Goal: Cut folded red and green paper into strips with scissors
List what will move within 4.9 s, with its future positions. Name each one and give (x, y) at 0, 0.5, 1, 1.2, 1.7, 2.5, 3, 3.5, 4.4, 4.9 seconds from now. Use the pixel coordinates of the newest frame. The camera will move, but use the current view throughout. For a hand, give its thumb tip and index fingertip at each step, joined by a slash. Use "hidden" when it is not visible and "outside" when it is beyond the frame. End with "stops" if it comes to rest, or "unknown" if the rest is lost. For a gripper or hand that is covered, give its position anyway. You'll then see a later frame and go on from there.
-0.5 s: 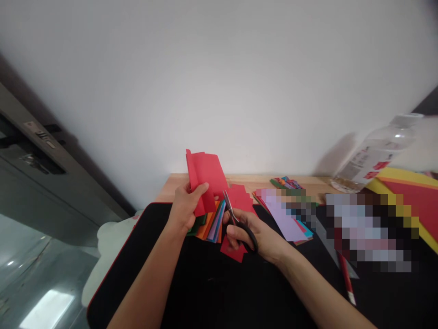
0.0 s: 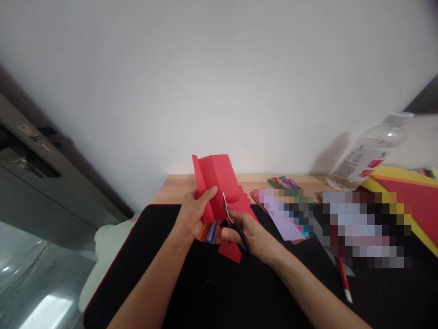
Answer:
folded red paper: (216, 185) (220, 185) (221, 185) (220, 186) (221, 187) (220, 186) (220, 186) (222, 185) (223, 190) (223, 191)
right hand: (222, 238)/(215, 227) (222, 232)/(213, 223) (222, 232)/(211, 224) (221, 231)/(213, 225) (221, 231)/(220, 232) (218, 230)/(223, 233) (218, 228)/(225, 234) (215, 230)/(225, 234) (219, 230)/(221, 231) (220, 228)/(220, 230)

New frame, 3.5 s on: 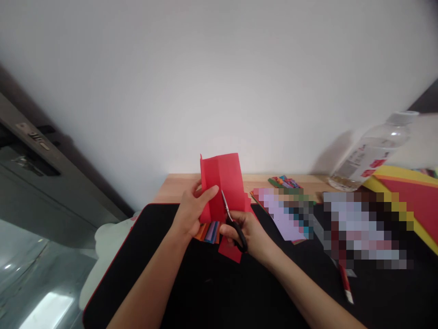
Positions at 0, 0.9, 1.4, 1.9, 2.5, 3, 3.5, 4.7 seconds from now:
right hand: (216, 229)/(226, 234) (219, 230)/(221, 231) (221, 228)/(220, 230) (221, 229)/(221, 231) (220, 227)/(220, 231) (220, 226)/(220, 232) (219, 224)/(221, 232) (222, 222)/(224, 228)

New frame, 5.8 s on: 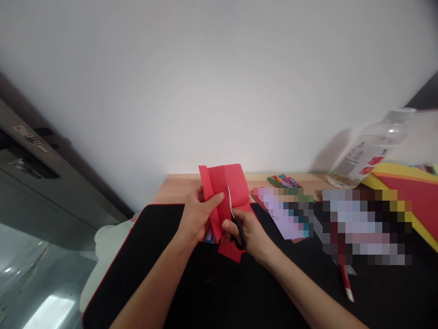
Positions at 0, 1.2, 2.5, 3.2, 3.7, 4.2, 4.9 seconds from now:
black-handled scissors: (234, 218) (251, 207) (261, 202) (226, 229) stops
folded red paper: (224, 192) (223, 206) (227, 190) (200, 180) stops
left hand: (225, 193)/(220, 189) (232, 206)/(235, 193) (238, 205)/(238, 193) (210, 182)/(207, 180) (213, 186)/(211, 184) stops
right hand: (220, 220)/(224, 232) (246, 191)/(237, 202) (239, 199)/(249, 196) (210, 244)/(211, 235) stops

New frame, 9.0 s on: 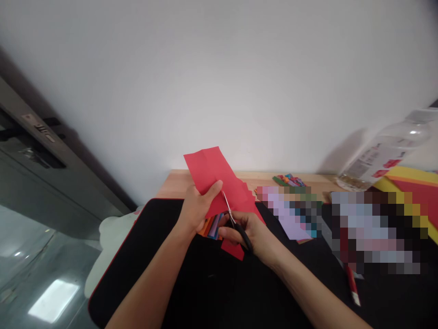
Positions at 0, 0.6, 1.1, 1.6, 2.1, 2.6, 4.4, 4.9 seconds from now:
black-handled scissors: (233, 223) (234, 223) (233, 225) (233, 227) (234, 227) (234, 227) (245, 210) (245, 212)
folded red paper: (214, 179) (214, 180) (205, 182) (213, 189) (214, 190) (213, 190) (237, 178) (236, 179)
left hand: (222, 181)/(222, 181) (223, 181)/(223, 181) (215, 178)/(212, 176) (217, 179)/(214, 179) stops
right hand: (217, 232)/(220, 232) (215, 232)/(222, 234) (214, 235)/(222, 235) (215, 244)/(223, 237) (216, 241)/(217, 236) (214, 240)/(225, 239) (224, 210)/(237, 216) (223, 211)/(236, 217)

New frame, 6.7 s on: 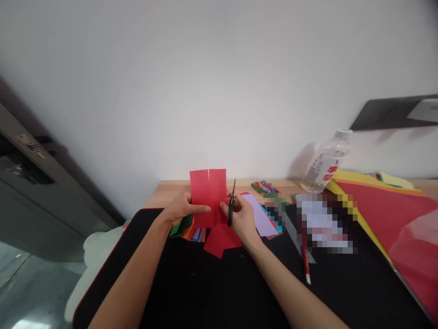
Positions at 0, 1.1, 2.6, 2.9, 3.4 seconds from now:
black-handled scissors: (231, 203) (212, 221) stops
folded red paper: (209, 197) (193, 166) (204, 174) stops
left hand: (212, 209)/(215, 199) (201, 170)/(197, 169) (211, 178)/(207, 180) stops
right hand: (218, 203)/(223, 198) (197, 231)/(200, 224) (197, 227)/(200, 222) stops

